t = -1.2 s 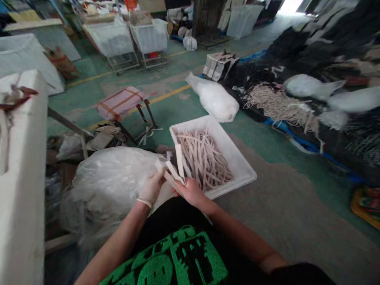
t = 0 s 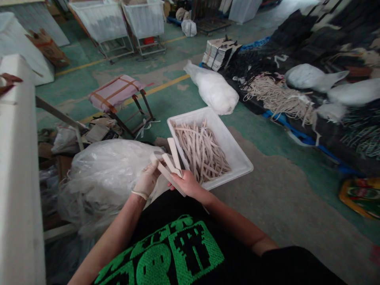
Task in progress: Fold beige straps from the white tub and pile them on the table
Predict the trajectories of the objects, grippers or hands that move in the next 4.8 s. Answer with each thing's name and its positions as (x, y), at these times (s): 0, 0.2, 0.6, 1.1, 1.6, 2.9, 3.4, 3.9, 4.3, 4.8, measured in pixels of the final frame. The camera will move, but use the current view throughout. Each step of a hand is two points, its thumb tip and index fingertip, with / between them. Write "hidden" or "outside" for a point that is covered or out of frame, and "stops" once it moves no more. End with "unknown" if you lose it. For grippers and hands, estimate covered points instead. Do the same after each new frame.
bunch of folded beige straps: (175, 155) (170, 164) (193, 144) (169, 172) (216, 169) (184, 143) (194, 133) (231, 124) (241, 103) (220, 128)
beige strap: (168, 177) (166, 173) (160, 183) (167, 188) (184, 169) (167, 157) (179, 168) (186, 172) (211, 159) hidden
left hand: (160, 161)/(166, 162) (162, 162)/(167, 164) (162, 168)/(167, 168) (167, 171)/(170, 170) (178, 157)/(190, 163) (172, 174)/(179, 167) (176, 180)/(181, 180) (178, 188)/(177, 193) (126, 181)/(133, 178) (130, 191)/(132, 197)
right hand: (170, 174)/(168, 181) (170, 177)/(169, 182) (175, 164)/(171, 163) (168, 171)/(164, 169) (190, 177)/(190, 184) (168, 166)/(173, 170) (181, 160)/(180, 156) (203, 149)/(204, 153) (229, 122)/(230, 121) (209, 152)/(208, 155)

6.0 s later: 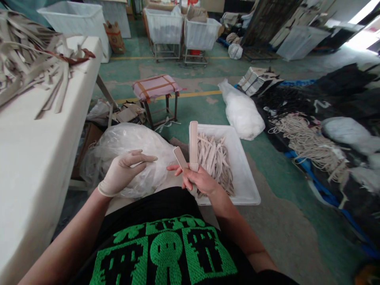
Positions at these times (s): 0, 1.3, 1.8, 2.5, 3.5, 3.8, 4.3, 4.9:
bunch of folded beige straps: (194, 146) (184, 140) (193, 132) (190, 163) (187, 156) (189, 170) (213, 155) (196, 164)
beige strap: (180, 159) (174, 151) (182, 142) (178, 172) (177, 168) (179, 172) (194, 155) (184, 159)
clear plastic sleeve: hidden (169, 159) (177, 162) (165, 160) (172, 161) (171, 156) (188, 127) (178, 133)
left hand: (149, 163)/(154, 161) (171, 166)/(171, 168) (179, 181)/(181, 181) (164, 148)/(162, 155) (178, 160)/(181, 164) (177, 155)/(179, 159) (198, 159)/(200, 170) (189, 154)/(192, 160)
right hand: (183, 169)/(176, 177) (174, 161)/(169, 162) (180, 150)/(178, 152) (183, 181)/(182, 191) (178, 171)/(173, 181) (184, 180)/(181, 190) (196, 168)/(189, 175) (189, 169)/(183, 176)

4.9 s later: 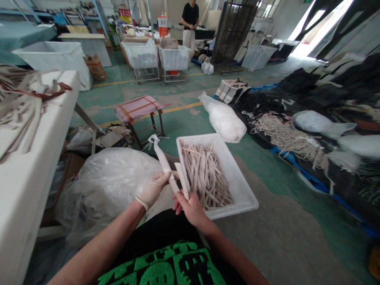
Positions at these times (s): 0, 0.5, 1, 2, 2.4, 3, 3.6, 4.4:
bunch of folded beige straps: (183, 180) (186, 174) (182, 174) (198, 166) (164, 202) (210, 197) (177, 161) (191, 170)
beige strap: (170, 178) (173, 174) (167, 179) (166, 185) (174, 207) (174, 193) (159, 178) (174, 190)
clear plastic sleeve: (159, 153) (168, 165) (161, 167) (158, 172) hidden hidden hidden hidden
left hand: (173, 173)/(179, 178) (176, 178)/(179, 186) (168, 175)/(173, 176) (164, 176)/(169, 180) unknown
right hand: (176, 189)/(172, 197) (177, 188)/(172, 197) (173, 188)/(170, 195) (185, 176)/(180, 181) (170, 187)/(165, 187) (192, 215)/(193, 221) (161, 180)/(163, 186) (182, 169)/(182, 174)

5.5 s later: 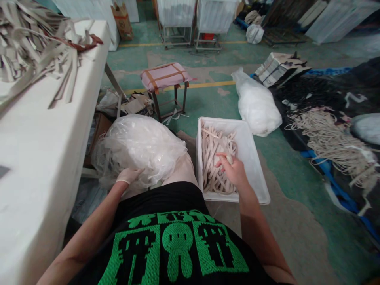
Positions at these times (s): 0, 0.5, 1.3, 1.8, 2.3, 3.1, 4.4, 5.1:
bunch of folded beige straps: (224, 156) (200, 160) (191, 136) (202, 136) (176, 179) (200, 130) (184, 169) (183, 163)
clear plastic sleeve: hidden hidden hidden (189, 151) (168, 165) (184, 170) (175, 150) (180, 150)
right hand: (220, 156)/(215, 155) (191, 172)/(187, 174) (177, 153)/(175, 155) (186, 154)/(180, 157) (182, 170)/(175, 166) (184, 150)/(184, 153) (180, 186)/(180, 199) (176, 178)/(175, 192)

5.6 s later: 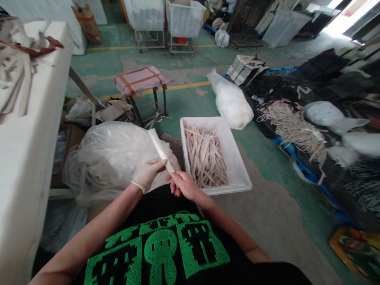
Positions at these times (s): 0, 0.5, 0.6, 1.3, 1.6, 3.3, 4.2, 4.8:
bunch of folded beige straps: (167, 164) (170, 164) (172, 162) (190, 159) (180, 161) (184, 171) (180, 168) (178, 168)
clear plastic sleeve: (157, 143) (161, 141) (165, 149) (187, 113) hidden (182, 161) (177, 159) (173, 156)
left hand: (167, 160)/(167, 164) (168, 155)/(169, 159) (172, 157)/(174, 162) (191, 153)/(192, 153) unknown
right hand: (171, 173)/(167, 182) (175, 172)/(172, 179) (175, 168)/(171, 175) (191, 168)/(184, 173) (181, 166)/(178, 175) (184, 176)/(180, 182) (180, 170)/(176, 176) (180, 174)/(177, 181)

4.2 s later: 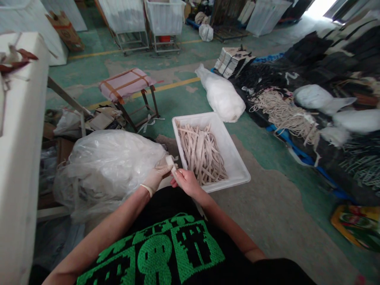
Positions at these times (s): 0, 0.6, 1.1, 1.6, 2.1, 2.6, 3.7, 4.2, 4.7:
bunch of folded beige straps: (173, 169) (171, 170) (188, 182) (175, 170) (197, 142) (196, 181) (172, 158) (193, 152) (208, 155)
beige strap: hidden hidden (170, 171) (166, 184) (181, 162) (171, 169) (169, 173) (171, 171) (182, 166)
left hand: (174, 165)/(175, 169) (168, 161)/(169, 162) (170, 163)/(172, 164) (171, 171)/(171, 172) (168, 162)/(184, 179) (152, 138)/(154, 137) (177, 184)/(176, 173) (173, 185)/(176, 181) (177, 176)/(178, 180)
right hand: (174, 171)/(171, 179) (174, 176)/(172, 183) (183, 166)/(179, 171) (176, 176)/(165, 169) (185, 151)/(176, 154) (194, 192)/(194, 202) (170, 160)/(167, 179) (178, 154)/(179, 156) (192, 152)/(192, 157)

